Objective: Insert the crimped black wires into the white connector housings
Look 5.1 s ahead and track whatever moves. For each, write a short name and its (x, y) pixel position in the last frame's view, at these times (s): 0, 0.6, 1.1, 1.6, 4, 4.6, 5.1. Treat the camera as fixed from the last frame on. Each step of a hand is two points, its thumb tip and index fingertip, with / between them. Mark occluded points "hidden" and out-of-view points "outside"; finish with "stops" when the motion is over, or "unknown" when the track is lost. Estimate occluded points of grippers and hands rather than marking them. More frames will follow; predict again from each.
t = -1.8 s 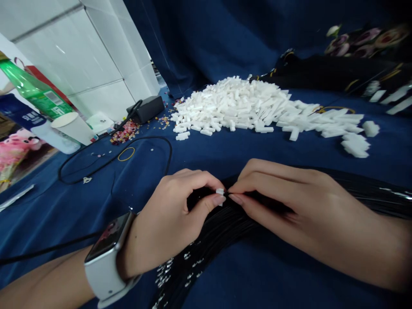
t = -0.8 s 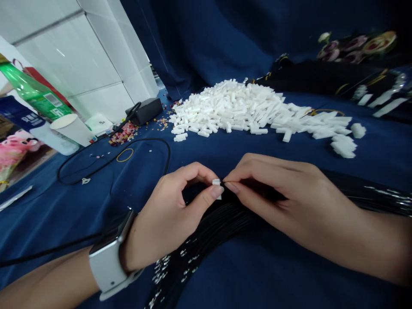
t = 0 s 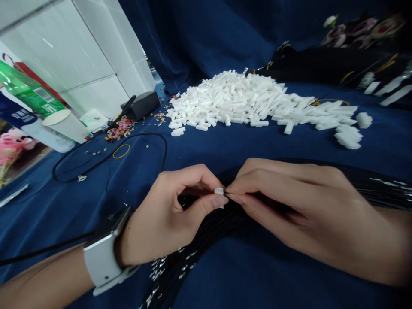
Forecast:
white connector housing: (220, 193) (211, 184) (213, 186) (217, 193) (197, 173) (206, 182) (210, 187)
crimped black wire: (227, 193) (222, 182) (225, 181) (226, 192) (237, 148) hidden hidden
left hand: (224, 194)/(226, 202) (215, 186)/(218, 189) (217, 190)/(221, 191) (219, 197)/(226, 203) (204, 167)/(199, 168) (212, 181)/(210, 183) (217, 187)/(218, 193)
right hand: (237, 191)/(238, 207) (235, 181)/(233, 192) (237, 182)/(234, 193) (235, 191)/(232, 203) (241, 157)/(248, 150) (230, 174)/(236, 186) (229, 187)/(236, 197)

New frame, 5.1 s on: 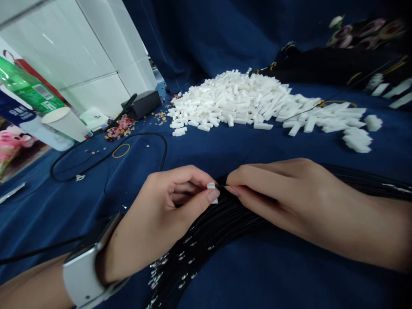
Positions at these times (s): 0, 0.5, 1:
white connector housing: (212, 190) (206, 180) (207, 182)
left hand: (221, 190)/(221, 196) (215, 181)/(212, 181) (215, 186)/(212, 180)
right hand: (234, 190)/(240, 200) (244, 219)/(244, 236) (243, 181)/(244, 196)

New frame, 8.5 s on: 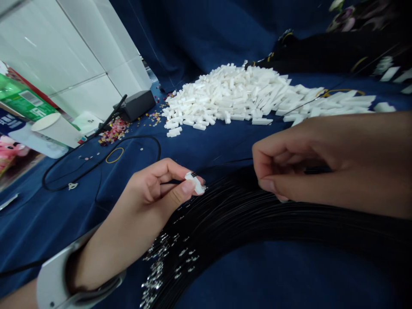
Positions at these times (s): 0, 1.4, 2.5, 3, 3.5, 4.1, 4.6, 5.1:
white connector housing: (196, 184) (203, 192) (203, 190) (202, 185) (199, 184) stops
crimped black wire: hidden hidden (215, 196) (213, 189) (212, 186) (215, 187) (213, 189) (213, 190)
left hand: (202, 180)/(197, 184) (207, 189)/(206, 193) (211, 187)/(208, 194) (208, 182)/(205, 186) (198, 178)/(197, 185) (196, 181)/(197, 190) (198, 182)/(200, 189) (199, 184)/(201, 190)

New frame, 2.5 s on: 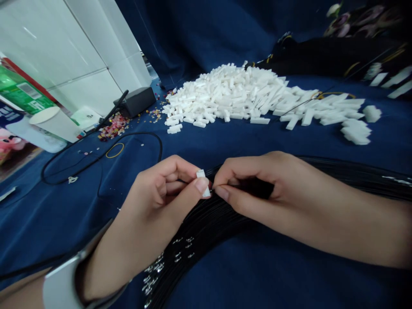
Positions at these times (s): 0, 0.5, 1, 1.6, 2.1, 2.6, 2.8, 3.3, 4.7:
white connector housing: (203, 183) (203, 178) (199, 178) (198, 179) (197, 178) (198, 179) (197, 179) (199, 179) (194, 177)
crimped black wire: (214, 189) (213, 182) (212, 180) (215, 180) (212, 182) (212, 184) (211, 184) (207, 185) (214, 185)
left hand: (211, 180)/(208, 186) (208, 175)/(206, 179) (199, 172)/(198, 178) (197, 175)/(198, 183) (198, 176)/(201, 182) (199, 177)/(201, 182) (198, 177)/(201, 181) (202, 176)/(203, 180) (199, 173)/(196, 176)
right hand: (220, 191)/(225, 207) (217, 178)/(215, 194) (216, 174)/(215, 191) (225, 171)/(225, 185) (218, 173)/(216, 190) (220, 173)/(215, 188) (217, 173)/(212, 187) (211, 179)/(209, 191) (226, 180)/(226, 191)

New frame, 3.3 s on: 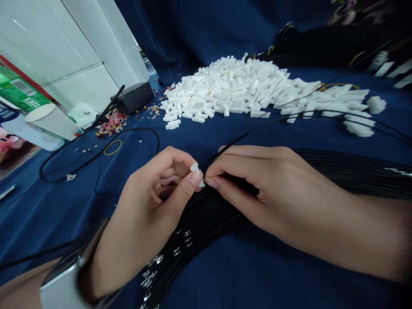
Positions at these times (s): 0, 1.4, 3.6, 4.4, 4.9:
white connector housing: (197, 173) (192, 172) (172, 169) (181, 182) (185, 182)
left hand: (200, 171)/(201, 175) (197, 167)/(194, 170) (177, 173)/(177, 174) (186, 180)/(194, 189) (188, 184)/(196, 187)
right hand: (209, 173)/(207, 185) (225, 174)/(225, 186) unknown

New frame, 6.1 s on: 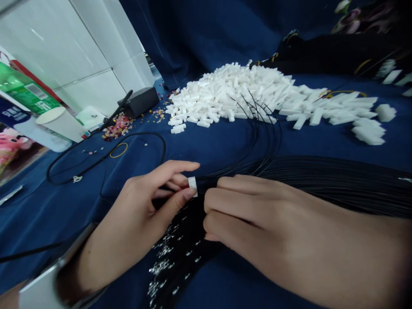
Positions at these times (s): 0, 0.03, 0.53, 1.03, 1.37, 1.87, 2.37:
crimped black wire: hidden hidden (213, 228) (209, 177) (207, 179) (207, 186) (205, 189)
left hand: (191, 187)/(202, 174) (191, 187)/(202, 176) (191, 187)/(201, 173) (188, 186)/(201, 175) (192, 189)/(202, 183) (192, 192)/(203, 190) (195, 194)/(207, 196)
right hand: (216, 219)/(219, 233) (216, 219)/(219, 229) (220, 215)/(225, 221) (223, 171)/(221, 181) (222, 175)/(225, 187) (231, 179)/(228, 200) (233, 184)/(228, 202)

